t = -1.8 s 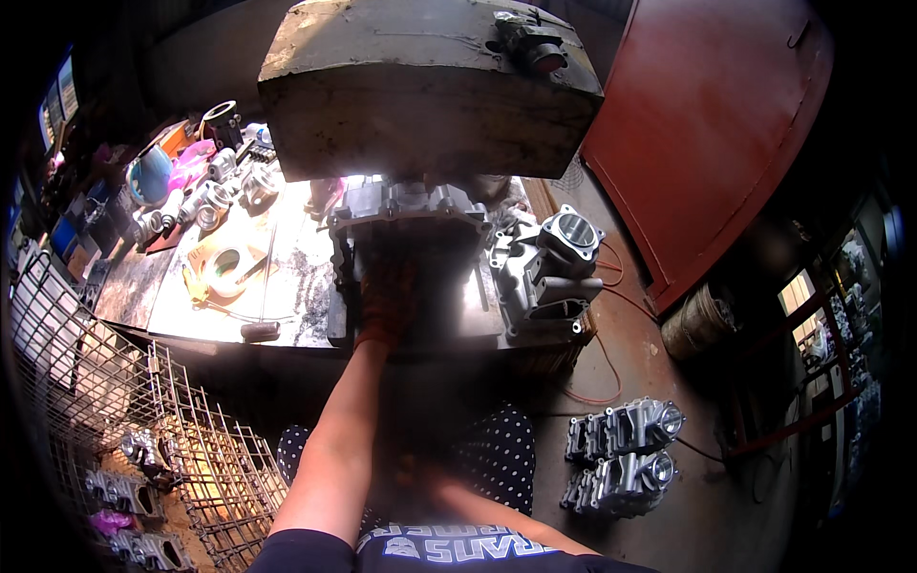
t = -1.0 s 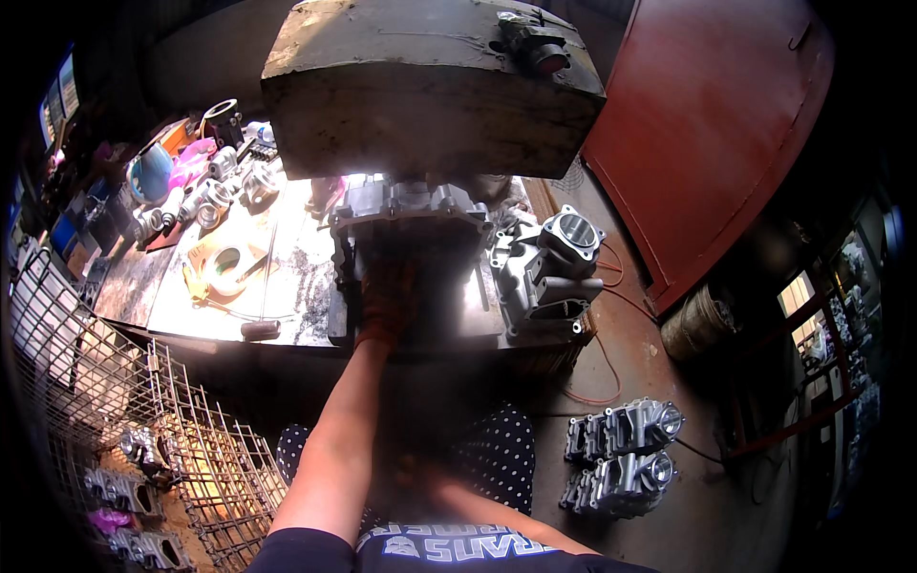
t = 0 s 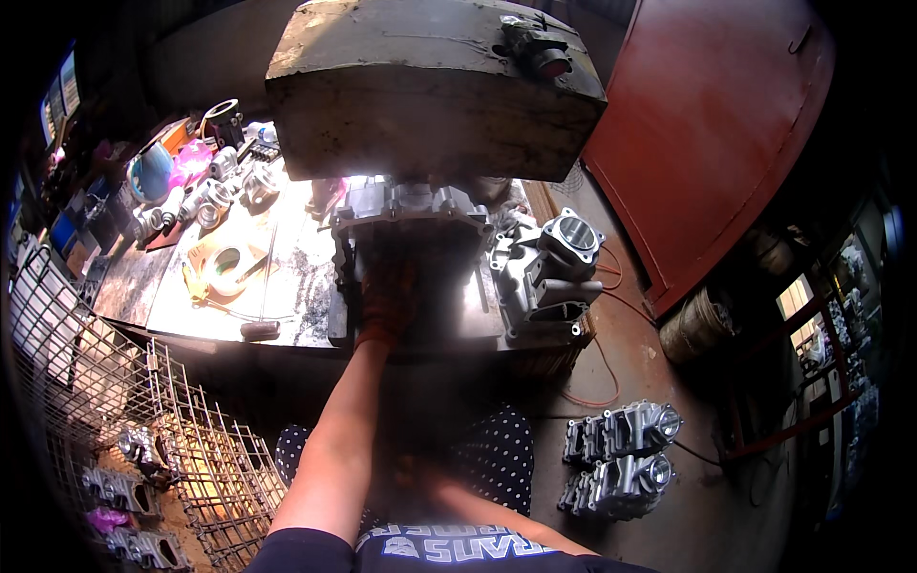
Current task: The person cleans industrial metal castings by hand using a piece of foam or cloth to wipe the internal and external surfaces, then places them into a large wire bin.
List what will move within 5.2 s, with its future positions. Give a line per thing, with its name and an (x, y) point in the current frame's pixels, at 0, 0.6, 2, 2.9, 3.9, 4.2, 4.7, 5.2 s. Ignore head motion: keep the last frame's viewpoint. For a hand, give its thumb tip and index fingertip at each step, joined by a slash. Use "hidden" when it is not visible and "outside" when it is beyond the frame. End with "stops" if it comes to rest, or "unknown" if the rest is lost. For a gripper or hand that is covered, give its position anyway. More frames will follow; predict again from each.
aluminium housing casting: (413, 251) (416, 250) (419, 254) (404, 259) (639, 528) (584, 556) (576, 552) (586, 550)
left hand: (419, 294)/(411, 258) (420, 291)/(414, 259) (424, 293)/(416, 254) (348, 240)/(347, 225) (584, 560)/(617, 551) (526, 476)/(559, 461) (209, 374)/(204, 343) (154, 454)/(137, 429)
right hand: (396, 471)/(395, 463) (461, 356)/(478, 329) (463, 286)/(480, 274) (467, 284)/(478, 274) (696, 507)/(685, 496) (595, 559)/(607, 544) (579, 559)/(585, 557) (587, 539)/(589, 541)

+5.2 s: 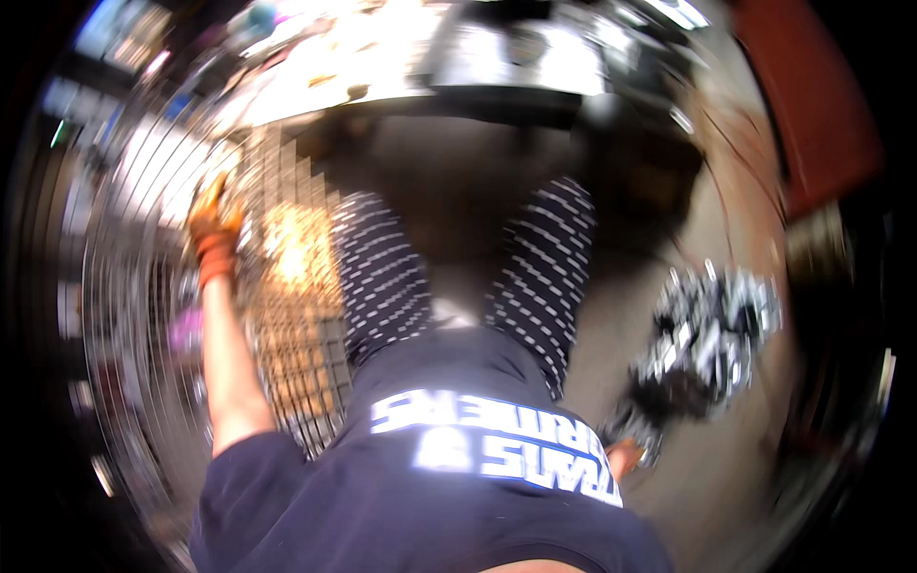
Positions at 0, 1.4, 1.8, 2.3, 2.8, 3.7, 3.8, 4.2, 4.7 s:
aluminium housing casting: hidden (256, 258) (265, 265) (167, 248) (314, 111) (503, 12) (504, 8) (506, 29) (508, 28)
left hand: (232, 205)/(220, 182) (250, 232)/(242, 231) (245, 264)/(224, 265) (132, 247)/(110, 234) (215, 48)/(229, 10) (438, 9)/outside (430, 1)/outside (454, 2)/outside outside
right hand: (639, 420)/(640, 425) (258, 217)/(258, 208) (256, 212)/(264, 208) (241, 182)/(230, 169) (376, 75)/(382, 59) outside outside (574, 20)/(583, 13) (523, 100)/(537, 86)

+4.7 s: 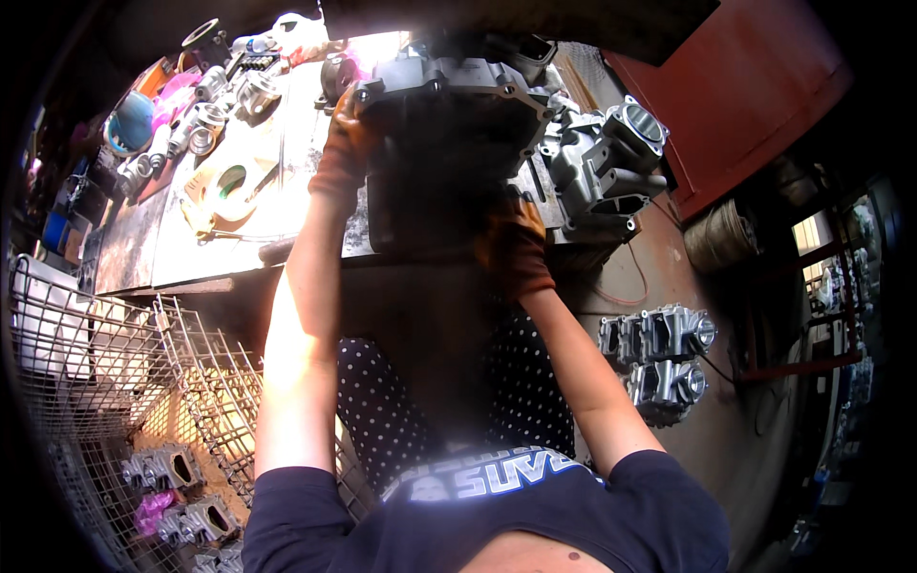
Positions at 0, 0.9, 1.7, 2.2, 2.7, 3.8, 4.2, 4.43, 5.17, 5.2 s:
aluminium housing casting: (447, 140) (443, 132) (445, 137) (462, 131) (455, 138) (485, 87) (482, 76) (492, 78) (483, 94) (488, 92)
aluminium housing casting: outside outside outside outside outside outside outside (371, 572) (240, 476) (237, 467)
left hand: (388, 106)/(389, 96) (383, 113)/(376, 93) (388, 116)/(370, 90) (474, 185)/(459, 141) (473, 175)/(465, 149) (213, 528)/(199, 520) outside outside (237, 473)/(235, 473) (237, 468)/(234, 468)
right hand: (480, 234)/(490, 213) (633, 104)/(661, 87) outside (605, 140)/(614, 116) (499, 232)/(510, 219) (485, 153)/(498, 132) (479, 142)/(496, 121) (490, 140)/(504, 120) (480, 145)/(493, 122) (482, 147)/(495, 124)

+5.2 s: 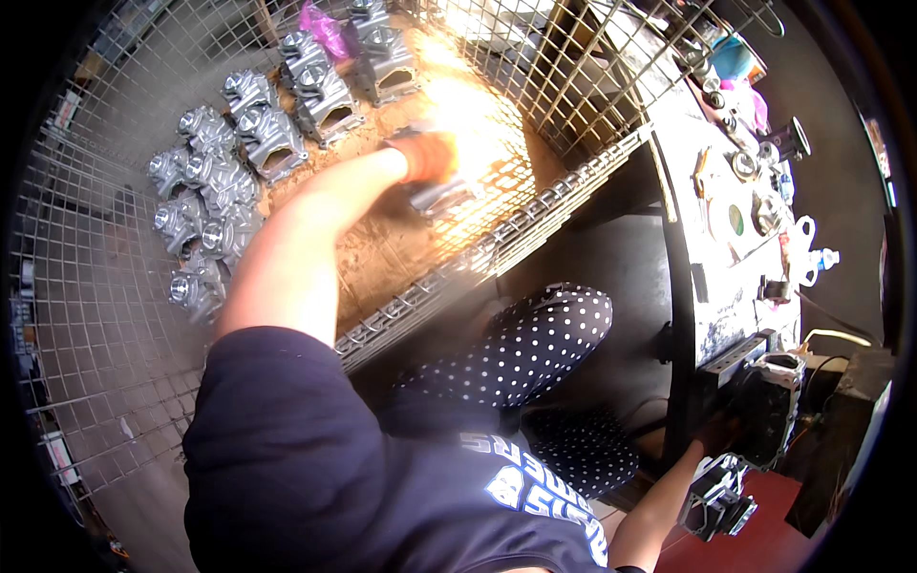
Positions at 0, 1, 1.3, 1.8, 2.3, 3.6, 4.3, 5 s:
aluminium housing casting: (762, 410) (768, 410) (766, 399) (774, 404) (778, 403) (780, 412) (782, 420) (769, 406)
aluminium housing casting: (229, 233) (255, 246) (276, 257) (375, 188) stops
aluminium housing casting: (254, 358) (254, 358) (254, 358) (254, 358) (250, 350) (333, 279) stops
aluminium housing casting: (198, 288) (198, 288) (198, 288) (198, 288) (198, 288) (214, 283) (219, 283) (283, 222)
left hand: (442, 171)/(436, 164) (238, 247)/(226, 232) (254, 229)/(241, 213) (319, 194)/(305, 169) (245, 356)/(217, 337) (220, 274)/(206, 273) (225, 285)/(216, 277) (260, 224)/(265, 201)
right hand: (729, 409)/(741, 414) (730, 413)/(736, 424) (731, 402)/(740, 406) (735, 405)/(744, 412) (737, 406)/(746, 414) (737, 419)/(744, 423) (750, 431)/(758, 433) (729, 415)/(738, 420)

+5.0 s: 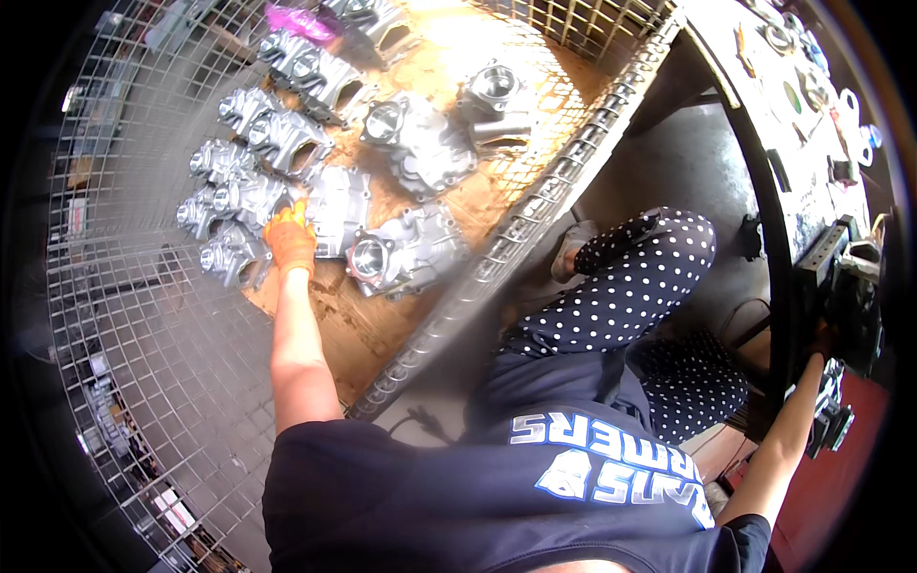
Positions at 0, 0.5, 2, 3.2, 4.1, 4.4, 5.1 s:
aluminium housing casting: (853, 308) (834, 292) (830, 288) (833, 293) (831, 286) (836, 300) (840, 313)
aluminium housing casting: (331, 211) (436, 238) hidden hidden hidden hidden hidden
left hand: (307, 221)/(304, 198) (540, 0)/outside (807, 300)/(824, 286) (815, 306)/(831, 293) (810, 294)/(827, 283) (816, 310)/(830, 297) (835, 332)/(844, 314)
right hand: (819, 319)/(826, 324) (806, 303)/(816, 307) (741, 343)/(743, 342) (732, 340)/(731, 339) (732, 339)/(734, 339) (763, 376)/(758, 363) unknown

